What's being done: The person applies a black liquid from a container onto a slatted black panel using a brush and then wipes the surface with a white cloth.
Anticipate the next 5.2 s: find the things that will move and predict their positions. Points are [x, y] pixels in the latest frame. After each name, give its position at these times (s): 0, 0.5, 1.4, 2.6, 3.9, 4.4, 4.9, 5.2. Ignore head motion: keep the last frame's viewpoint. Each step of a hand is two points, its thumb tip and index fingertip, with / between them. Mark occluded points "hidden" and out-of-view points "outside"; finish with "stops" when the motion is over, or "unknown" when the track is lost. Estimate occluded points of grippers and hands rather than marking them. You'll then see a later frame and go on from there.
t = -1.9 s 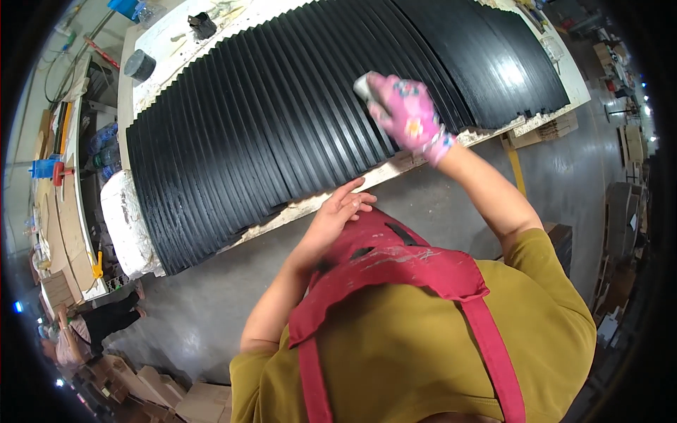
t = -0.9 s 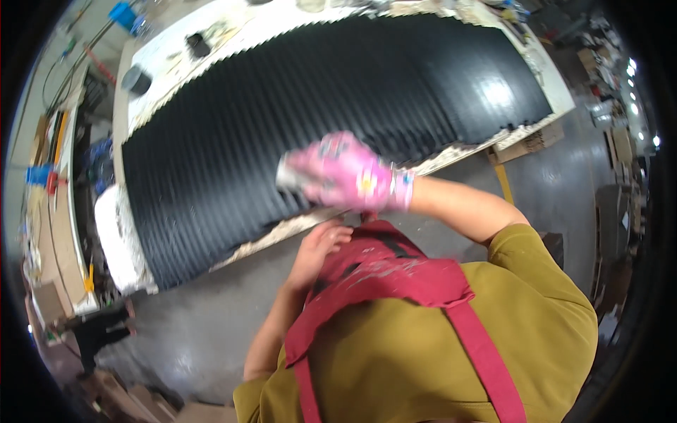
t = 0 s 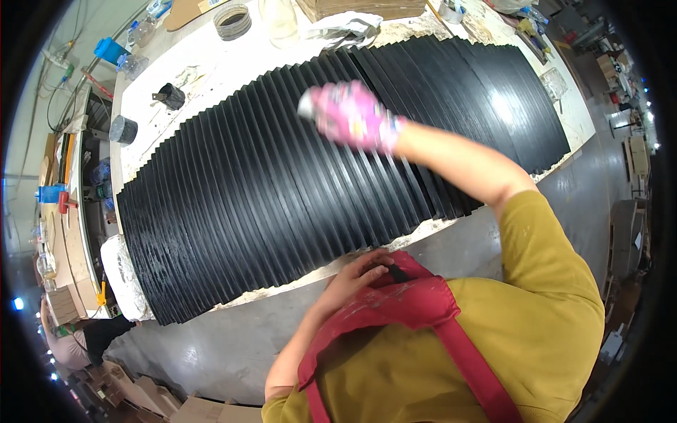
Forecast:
small white wiping pad: [307, 106] [315, 146] [322, 234] [353, 130] [355, 87] [384, 82] [385, 210] [390, 221]
left hand: [382, 270]/[386, 252] [375, 261]/[382, 254] [370, 261]/[376, 248] [401, 252]/[405, 238] [431, 245]/[435, 227] [430, 245]/[433, 228] [421, 244]/[424, 236] [422, 244]/[426, 239]
right hand: [320, 110]/[323, 98] [335, 157]/[335, 146] [345, 248]/[329, 220] [371, 148]/[360, 118] [371, 102]/[365, 79] [390, 95]/[392, 79] [401, 221]/[402, 202] [409, 224]/[406, 195]

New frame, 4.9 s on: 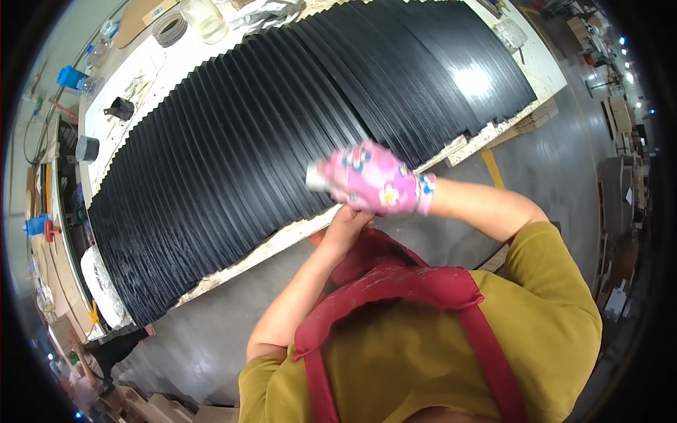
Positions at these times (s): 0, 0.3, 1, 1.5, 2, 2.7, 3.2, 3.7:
small white wiping pad: [316, 177] [326, 188] [290, 106] [287, 64] [339, 0] [270, 45] outside [336, 30]
left hand: [373, 211]/[378, 203] [374, 212]/[380, 206] [401, 212]/[402, 192] [404, 211]/[407, 192] [406, 208]/[410, 194] [401, 211]/[409, 198] [406, 209]/[412, 200] [414, 195]/[420, 190]
right hand: [336, 186]/[334, 165] [347, 189]/[339, 158] [306, 106]/[309, 97] [304, 70]/[301, 58] [338, 13]/[343, 7] [283, 55]/[280, 39] outside [350, 37]/[351, 29]

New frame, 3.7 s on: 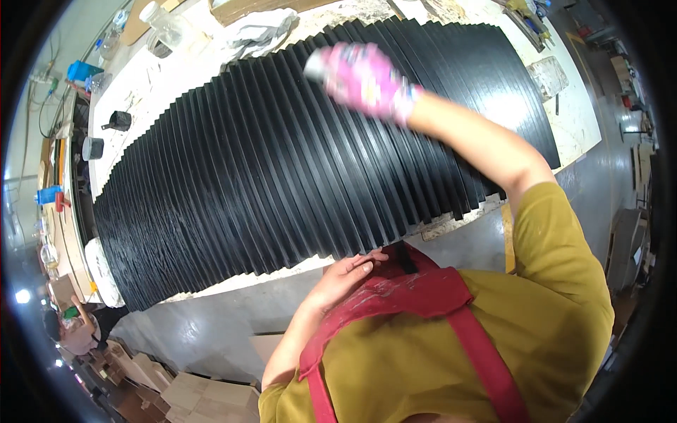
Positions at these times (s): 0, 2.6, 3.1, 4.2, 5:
small white wiping pad: [315, 66] [382, 220] [454, 74] [362, 37] [323, 41]
left hand: [372, 265]/[384, 256] [404, 249]/[412, 235] [429, 258]/[439, 237] [455, 249]/[463, 230] [456, 250]/[465, 233]
right hand: [332, 75]/[335, 65] [407, 233]/[393, 205] [453, 99]/[459, 77] [380, 57]/[376, 34] [332, 46]/[340, 46]

